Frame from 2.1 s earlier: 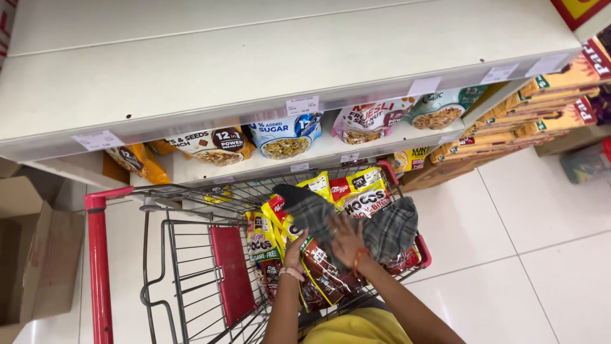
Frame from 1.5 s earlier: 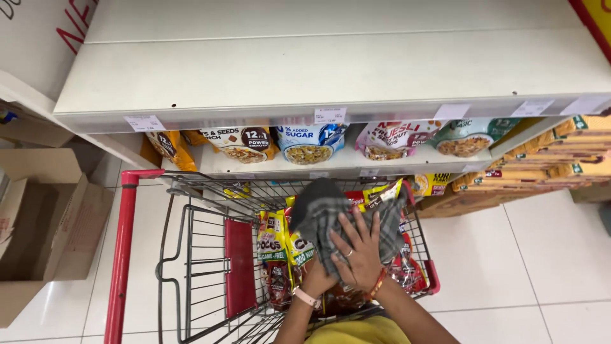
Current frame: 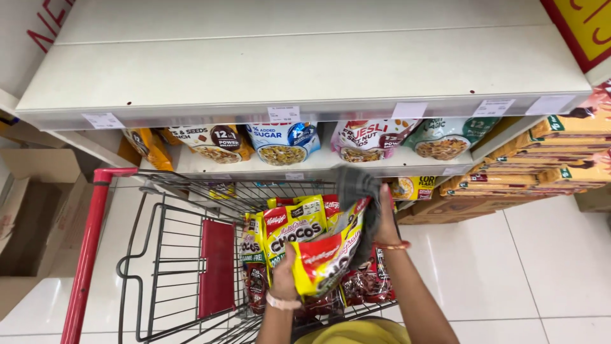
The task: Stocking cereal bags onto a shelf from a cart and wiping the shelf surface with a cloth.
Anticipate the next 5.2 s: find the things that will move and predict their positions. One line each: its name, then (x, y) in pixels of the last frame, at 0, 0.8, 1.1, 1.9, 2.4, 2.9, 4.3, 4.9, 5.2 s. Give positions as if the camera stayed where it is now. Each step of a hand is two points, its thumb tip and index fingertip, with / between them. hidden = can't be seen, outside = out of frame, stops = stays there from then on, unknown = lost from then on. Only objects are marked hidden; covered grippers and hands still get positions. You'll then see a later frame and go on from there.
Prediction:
gray plaid cloth: (361, 205) (324, 241) (352, 240) (364, 247) (362, 269) hidden (351, 233) stops
yellow Chocos cereal bag: (329, 253) (305, 290) (310, 294) (326, 274) (347, 218) (387, 198) outside outside outside
left hand: (288, 239)/(327, 236) (268, 280)/(298, 246) (273, 271)/(307, 246) (303, 233)/(303, 231) (290, 203)/(294, 196) (373, 236)/(341, 177) (517, 37)/outside (487, 47)/(467, 5) (481, 33)/(459, 4)
right hand: (384, 188)/(363, 178) (305, 260)/(298, 232) (339, 243)/(331, 236) (361, 264)/(362, 252) (356, 264)/(375, 218) (399, 251)/(400, 233) (527, 67)/(586, 10) (531, 44)/outside (528, 30)/outside

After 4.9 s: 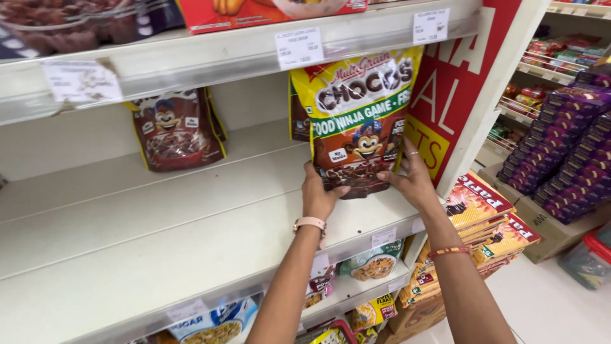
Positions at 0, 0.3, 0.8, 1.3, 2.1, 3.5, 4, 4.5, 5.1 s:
yellow Chocos cereal bag: (357, 124) (347, 122) (342, 119) (342, 122) (338, 119) hidden hidden hidden hidden
left hand: (349, 186)/(320, 162) (343, 174)/(317, 158) (339, 172)/(298, 152) (340, 175)/(316, 162) (351, 182)/(311, 161) outside outside outside outside
right hand: (379, 175)/(399, 134) (373, 165)/(394, 125) (370, 165)/(387, 139) (367, 168)/(375, 151) (366, 168)/(370, 150) outside outside outside outside

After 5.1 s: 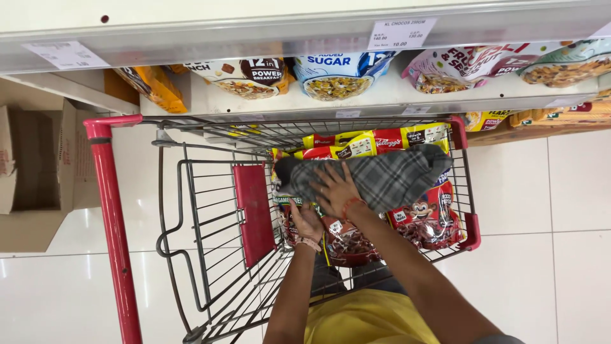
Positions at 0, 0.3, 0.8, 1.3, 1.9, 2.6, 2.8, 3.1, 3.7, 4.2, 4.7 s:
gray plaid cloth: (368, 180) (360, 190) (389, 174) (382, 204) (360, 191) (414, 195) (397, 249) (350, 287) (356, 245) (344, 236) (351, 255)
yellow Chocos cereal bag: (344, 210) (343, 197) (341, 205) (346, 202) (339, 221) (364, 210) (344, 228) (309, 262) (324, 262) (324, 257) (316, 258)
left hand: (288, 200)/(308, 189) (286, 197)/(306, 189) (295, 192)/(309, 186) (302, 180)/(311, 180) (336, 195)/(340, 192) (333, 177)/(327, 163) (305, 196)/(301, 175) (295, 211)/(313, 200) (297, 218)/(319, 201) (316, 221)/(324, 201) (312, 223)/(322, 203)
right hand: (317, 202)/(310, 186) (319, 215)/(313, 195) (347, 174)/(356, 156) (358, 241)/(352, 211) (342, 202)/(345, 176) (420, 213)/(426, 197) (384, 268)/(390, 239) (339, 280)/(314, 245) (347, 226)/(340, 210) (327, 207)/(316, 185) (330, 241)/(335, 217)

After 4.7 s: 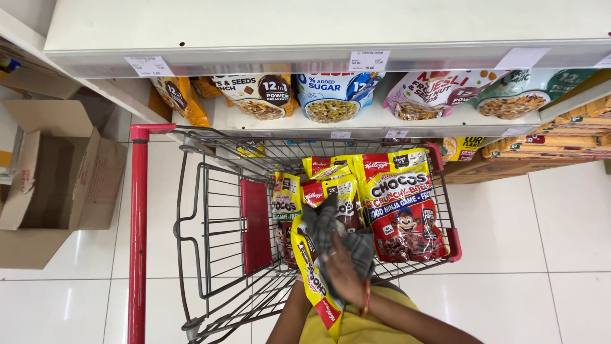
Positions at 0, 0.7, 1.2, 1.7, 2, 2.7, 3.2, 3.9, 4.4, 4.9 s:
gray plaid cloth: (339, 244) (336, 231) (398, 343) (392, 230) (386, 233) (410, 304) outside stops
yellow Chocos cereal bag: (313, 272) (322, 284) (355, 271) (354, 305) (362, 306) (351, 254) (396, 232) (421, 211) (533, 177) outside
left hand: (310, 239)/(319, 222) (320, 247)/(304, 231) (336, 257)/(340, 250) (349, 270)/(357, 261) (339, 269)/(353, 256) (278, 211)/(310, 199) (331, 171)/(332, 165) (392, 243)/(378, 204) (462, 221)/(448, 169) (589, 153)/(575, 79)
right hand: (326, 254)/(331, 233) (368, 211)/(347, 210) (349, 238)/(351, 227) (368, 233)/(367, 225) (355, 234)/(356, 227) (363, 261)/(366, 213) (362, 245)/(381, 217) (419, 243)/(433, 218) (459, 251)/(504, 205) (553, 183)/outside

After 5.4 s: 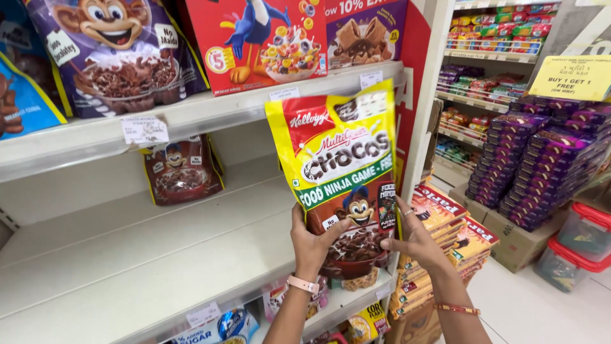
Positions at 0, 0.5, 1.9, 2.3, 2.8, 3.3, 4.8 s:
yellow Chocos cereal bag: (344, 182) (340, 178) (335, 143) (335, 143) (333, 147) hidden hidden
left hand: (349, 224)/(317, 199) (348, 194)/(316, 188) (336, 196)/(300, 171) (331, 205)/(290, 179) (331, 229)/(320, 204) outside/(311, 340) outside
right hand: (380, 248)/(390, 198) (384, 217)/(390, 184) (359, 179)/(372, 153) (362, 182)/(373, 163) (363, 208)/(366, 197) (336, 324)/(337, 302) outside

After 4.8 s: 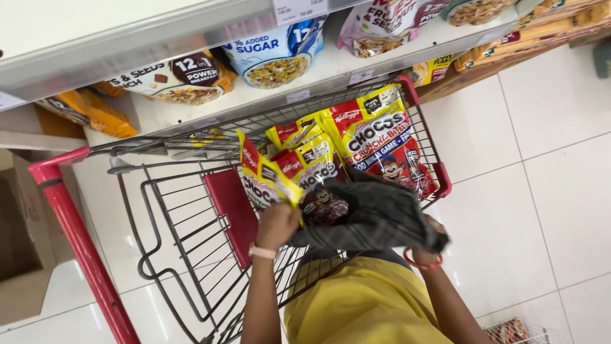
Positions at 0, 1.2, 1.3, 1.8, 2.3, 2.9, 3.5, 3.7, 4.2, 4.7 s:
gray plaid cloth: (377, 220) (349, 142) (333, 148) (335, 132) (333, 141) (350, 158) (434, 124) (426, 151) (405, 180) (384, 211)
yellow Chocos cereal bag: (272, 183) (322, 181) (320, 185) (322, 185) (325, 181) (342, 174) (368, 170) (375, 182) (364, 174) (311, 139)
left hand: (300, 208)/(292, 216) (265, 179)/(290, 182) (263, 179)/(290, 177) (267, 184)/(292, 186) (271, 178)/(282, 172) (321, 191)/(315, 183) (313, 194)/(315, 174) (310, 188)/(314, 169) (310, 177)/(305, 156) (289, 169)/(274, 153)
right hand: (408, 229)/(415, 216) (317, 152)/(317, 137) (311, 181)/(307, 167) (302, 157)/(305, 138) (320, 168)/(320, 146) (321, 188)/(331, 156) (390, 186)/(368, 166) (392, 197)/(366, 180) (415, 156)/(367, 151) (396, 160)/(359, 159)

